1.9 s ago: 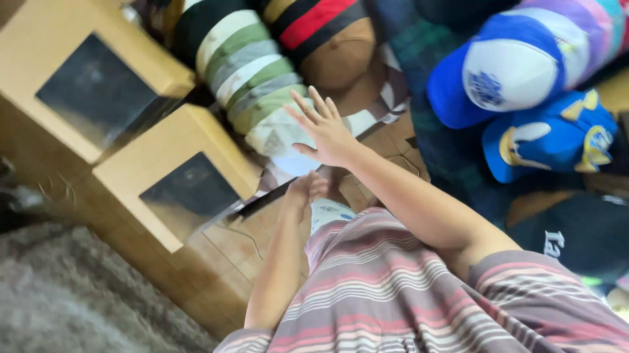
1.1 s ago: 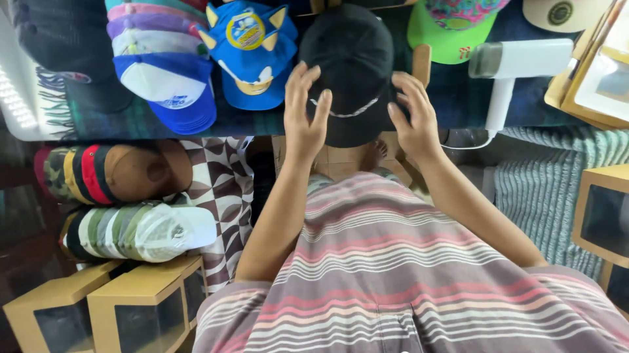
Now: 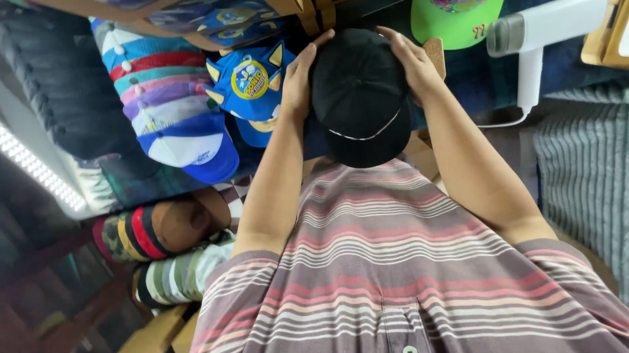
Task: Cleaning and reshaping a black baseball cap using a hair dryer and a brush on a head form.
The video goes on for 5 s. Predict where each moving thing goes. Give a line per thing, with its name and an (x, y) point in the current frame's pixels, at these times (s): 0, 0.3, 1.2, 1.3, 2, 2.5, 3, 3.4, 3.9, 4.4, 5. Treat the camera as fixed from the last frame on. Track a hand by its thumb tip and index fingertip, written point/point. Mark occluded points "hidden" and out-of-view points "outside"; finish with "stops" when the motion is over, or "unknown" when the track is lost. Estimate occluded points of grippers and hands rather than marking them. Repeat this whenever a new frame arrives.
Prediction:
black baseball cap with white lettering: (360, 93) (362, 97) (374, 99) (374, 99) (384, 93) (374, 101) (374, 96) (374, 95) (374, 98) (369, 102) (373, 99)
white handheld hair dryer / steamer: (541, 31) (541, 31) (541, 31) (542, 29) (556, 40) (466, 114) (450, 127) (428, 139) (470, 128) (474, 82) (458, 4)
left hand: (313, 48)/(331, 37) (298, 83)/(311, 64) (297, 56)/(284, 48) (288, 68)/(292, 54) (404, 111)/(394, 86) (370, 126)/(343, 99) (352, 149)/(340, 128) (354, 152)/(344, 140) (354, 151)/(348, 145) (369, 142)/(346, 133) (384, 137)/(326, 120)
right hand: (393, 39)/(375, 32) (413, 61)/(397, 63) (514, 76)/(516, 60) (524, 81)/(546, 64) (527, 78)/(533, 67) (456, 157)/(453, 164) (422, 155)/(416, 182) (400, 170)/(401, 196) (442, 154)/(444, 158) (464, 108)/(463, 111) (466, 34)/(467, 42)

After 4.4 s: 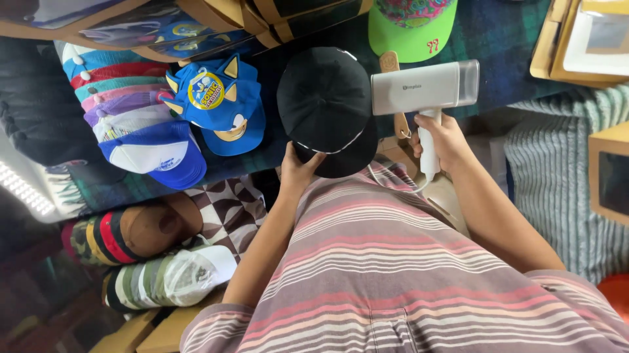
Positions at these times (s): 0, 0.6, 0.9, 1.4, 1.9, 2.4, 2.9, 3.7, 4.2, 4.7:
black baseball cap with white lettering: (326, 110) (327, 107) (328, 107) (328, 108) (300, 147) (307, 124) (295, 124) (298, 125) (312, 128) (304, 118)
white handheld hair dryer / steamer: (425, 92) (405, 16) (425, 52) (400, 21) (271, 93) (234, 89) (214, 99) (225, 80) (265, 88) (215, 111)
left hand: (327, 149)/(307, 139) (339, 144)/(285, 127) (340, 143)/(288, 126) (320, 148)/(291, 130) (286, 161)/(258, 118) (246, 127)/(239, 103) (220, 126)/(227, 112) (238, 115)/(229, 91) (275, 127)/(255, 104) (232, 139)/(228, 120)
right hand: (415, 117)/(416, 119) (410, 46)/(413, 54) (430, 83)/(430, 88) (422, 62)/(407, 46) (304, 142)/(295, 104) (308, 93)/(313, 63) (299, 97)/(305, 69) (302, 97)/(308, 68) (324, 87)/(330, 64) (309, 89)/(314, 58)

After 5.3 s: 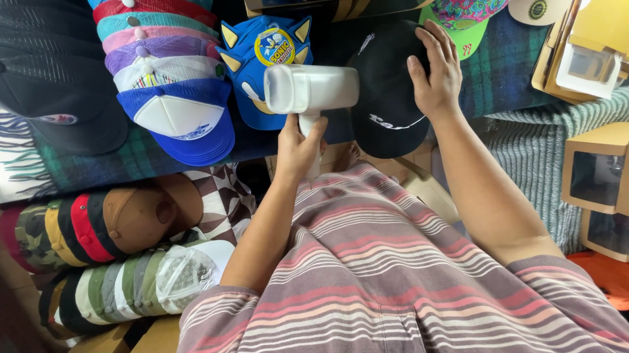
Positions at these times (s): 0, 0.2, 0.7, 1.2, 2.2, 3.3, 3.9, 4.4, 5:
black baseball cap with white lettering: (391, 86) (393, 87) (406, 100) (401, 92) (401, 99) (393, 93) stops
white handheld hair dryer / steamer: (311, 92) (326, 83) (404, 55) (429, 14) (347, 153) (376, 165) (399, 169) (387, 170) (349, 158)
left hand: (323, 121)/(315, 116) (336, 119)/(327, 109) (401, 105)/(371, 54) (426, 66)/(402, 15) (371, 165)/(358, 168) (401, 176)/(393, 176) (425, 172)/(430, 177) (413, 172)/(405, 178) (377, 173)/(356, 176)
right hand: (413, 57)/(418, 30) (413, 73)/(422, 49) (397, 109)/(438, 45) (406, 113)/(434, 42) (391, 81)/(377, 59) (391, 69)/(380, 48) (402, 75)/(385, 62) (401, 76)/(388, 62) (406, 68)/(396, 58)

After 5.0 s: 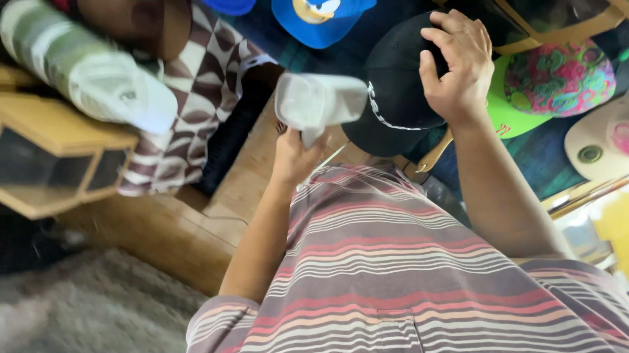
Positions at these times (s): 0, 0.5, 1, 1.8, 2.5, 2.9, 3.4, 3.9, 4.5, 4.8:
white handheld hair dryer / steamer: (317, 104) (339, 140) (379, 181) (440, 169) (410, 178) (374, 147) (423, 163) (390, 180) (391, 177) (414, 177)
left hand: (326, 137)/(311, 128) (311, 155)/(331, 111) (334, 187)/(368, 171) (347, 89)/(347, 88) (357, 97)/(348, 97) (355, 95)/(348, 97) (352, 94)/(353, 100) (353, 92)/(355, 99) (352, 93)/(350, 92) (346, 94)/(346, 96)
right hand: (424, 50)/(425, 32) (382, 153)/(393, 128) (347, 155)/(360, 152) (396, 166)/(389, 178) (385, 146)/(373, 167) (363, 134)/(353, 148) (393, 150)/(410, 156) (368, 167)/(366, 175) (374, 173)/(372, 171) (397, 172)/(391, 170)

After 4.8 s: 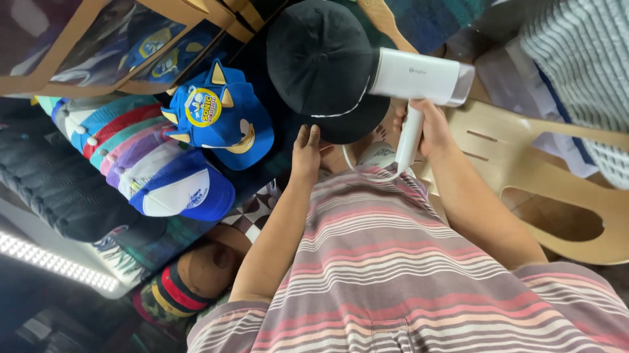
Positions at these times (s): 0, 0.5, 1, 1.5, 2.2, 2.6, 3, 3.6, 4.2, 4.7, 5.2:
black baseball cap with white lettering: (326, 69) (321, 70) (321, 70) (325, 74) (326, 77) (326, 77) (325, 67) (322, 65) (314, 69) (308, 64) (309, 60)
white handheld hair dryer / steamer: (420, 82) (424, 72) (429, 38) (411, 132) (322, 161) (407, 145) (423, 82) outside (425, 0) outside outside
left hand: (316, 126)/(318, 125) (329, 121)/(323, 118) (329, 122)/(321, 118) (325, 128)/(320, 122) (286, 133)/(315, 127) (312, 138)/(317, 129) (322, 130)/(318, 132) (282, 118)/(280, 119) (269, 121)/(262, 119) (243, 55)/(232, 46) (243, 44)/(233, 35)
right hand: (408, 100)/(404, 104) (414, 95)/(413, 94) (420, 68)/(415, 57) (408, 126)/(410, 127) (331, 179)/(337, 145) (388, 153)/(389, 164) (405, 98)/(407, 98) (419, 15)/(420, 5) (430, 32)/(424, 20) outside outside

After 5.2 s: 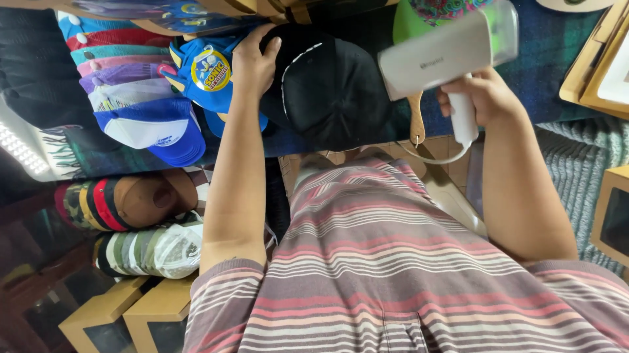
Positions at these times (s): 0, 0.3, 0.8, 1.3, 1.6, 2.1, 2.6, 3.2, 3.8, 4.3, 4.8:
black baseball cap with white lettering: (326, 90) (328, 92) (333, 114) (334, 126) (315, 147) (315, 147) (315, 147) (341, 108) (344, 105) (355, 107) (346, 108)
white handheld hair dryer / steamer: (448, 57) (466, 92) (417, 165) (363, 206) (325, 198) (259, 139) (298, 193) (417, 140) (463, 129) (543, 67) (552, 64)
left hand: (276, 39)/(272, 24) (263, 59)/(257, 48) (319, 173)/(316, 174) (322, 166)/(326, 160) (293, 211)/(306, 176) (268, 164)/(277, 136) (279, 185)/(289, 165) (315, 137)/(316, 136) (305, 140)/(309, 144) (320, 139)/(324, 142) (315, 141)/(318, 141)
right hand: (447, 89)/(440, 85) (449, 122)/(445, 105) (399, 174)/(395, 177) (344, 214)/(341, 214) (315, 223)/(322, 206) (262, 179)/(259, 152) (298, 229)/(318, 194) (396, 169)/(393, 185) (453, 155)/(463, 145) (529, 80)/(507, 88) (496, 116)/(493, 127)

